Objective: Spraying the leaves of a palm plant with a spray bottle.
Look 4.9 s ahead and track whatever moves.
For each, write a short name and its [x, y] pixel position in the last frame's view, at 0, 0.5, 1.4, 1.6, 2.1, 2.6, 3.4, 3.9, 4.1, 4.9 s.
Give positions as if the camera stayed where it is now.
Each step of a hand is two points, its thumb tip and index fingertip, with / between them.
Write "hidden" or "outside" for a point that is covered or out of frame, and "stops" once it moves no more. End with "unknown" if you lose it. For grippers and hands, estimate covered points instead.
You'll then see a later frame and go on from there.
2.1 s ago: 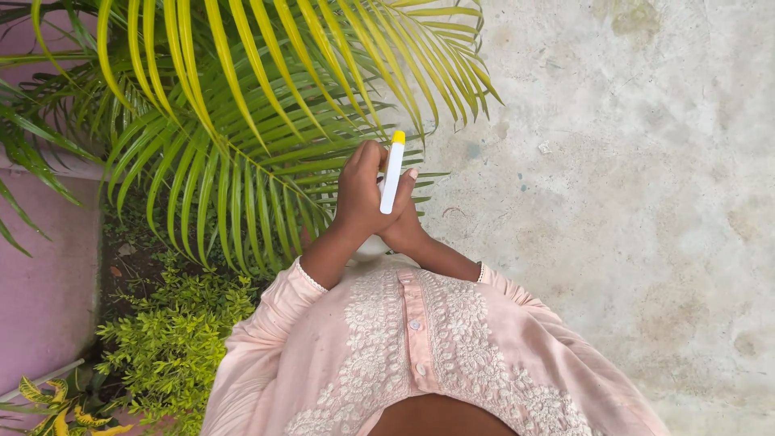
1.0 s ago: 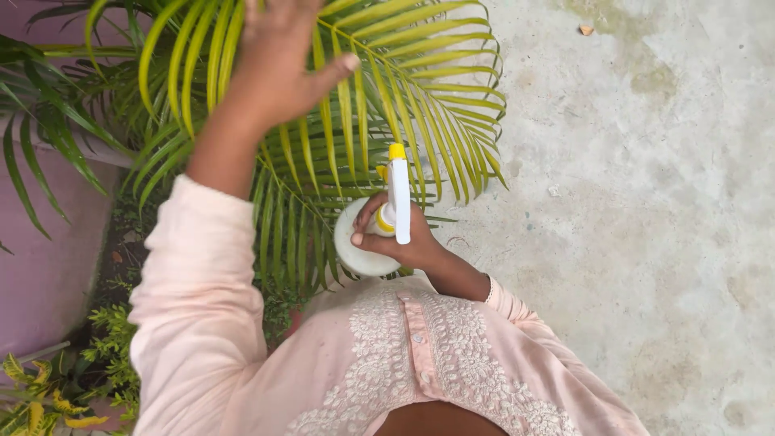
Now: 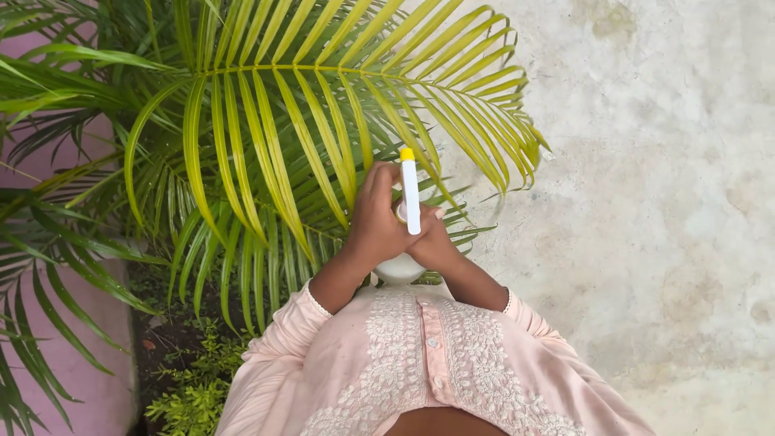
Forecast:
white spray bottle with yellow nozzle: [404, 224] [409, 223] [438, 228] [444, 228] [460, 234] [457, 249] [426, 293] [357, 318] [331, 314] [314, 321]
left hand: [436, 212]/[402, 178] [444, 212]/[409, 180] [476, 217]/[437, 190] [482, 219]/[451, 188] [499, 226]/[467, 196] [489, 237]/[454, 214] [441, 276]/[415, 254] [378, 302]/[330, 284] [340, 281]/[307, 268] [324, 285]/[305, 281]
right hand: [390, 235]/[393, 218] [392, 235]/[397, 216] [414, 240]/[420, 226] [420, 241]/[426, 228] [438, 244]/[441, 228] [438, 257]/[437, 243] [415, 305]/[401, 283] [354, 330]/[343, 315] [328, 325]/[320, 315] [308, 330]/[303, 322]

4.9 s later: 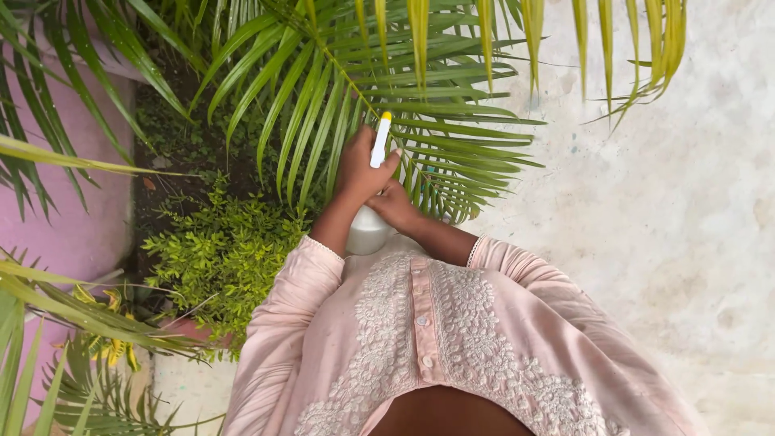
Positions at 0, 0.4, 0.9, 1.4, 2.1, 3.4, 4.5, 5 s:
white spray bottle with yellow nozzle: [372, 189] [373, 194] [391, 205] [414, 218] [422, 239] [418, 252] [396, 247] [358, 245]
left hand: [397, 152]/[377, 142] [406, 161]/[386, 150] [425, 175]/[408, 158] [450, 192]/[432, 172] [454, 211]/[437, 200] [441, 225]/[428, 215] [414, 211]/[390, 201] [367, 206]/[342, 205]
right hand: [361, 197]/[355, 188] [363, 201]/[358, 190] [377, 208]/[373, 197] [396, 222]/[392, 213] [407, 240]/[402, 228] [401, 251]/[394, 239] [382, 241]/[374, 232] [346, 245]/[339, 236]

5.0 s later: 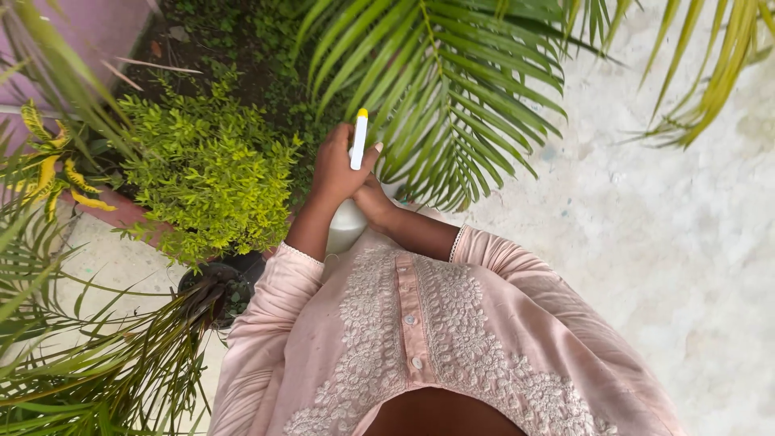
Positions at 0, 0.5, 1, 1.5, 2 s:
white spray bottle with yellow nozzle: [351, 185] [334, 153] [325, 121] [313, 99] [315, 61]
left hand: [378, 148]/[356, 136] [357, 107]/[336, 98] [348, 70]/[327, 65] [332, 44]/[306, 35] [325, 2]/outside
right hand: [338, 182]/[334, 173] [322, 147]/[318, 137] [314, 119]/[311, 113] [302, 98]/[300, 89] [303, 81]/[301, 62]

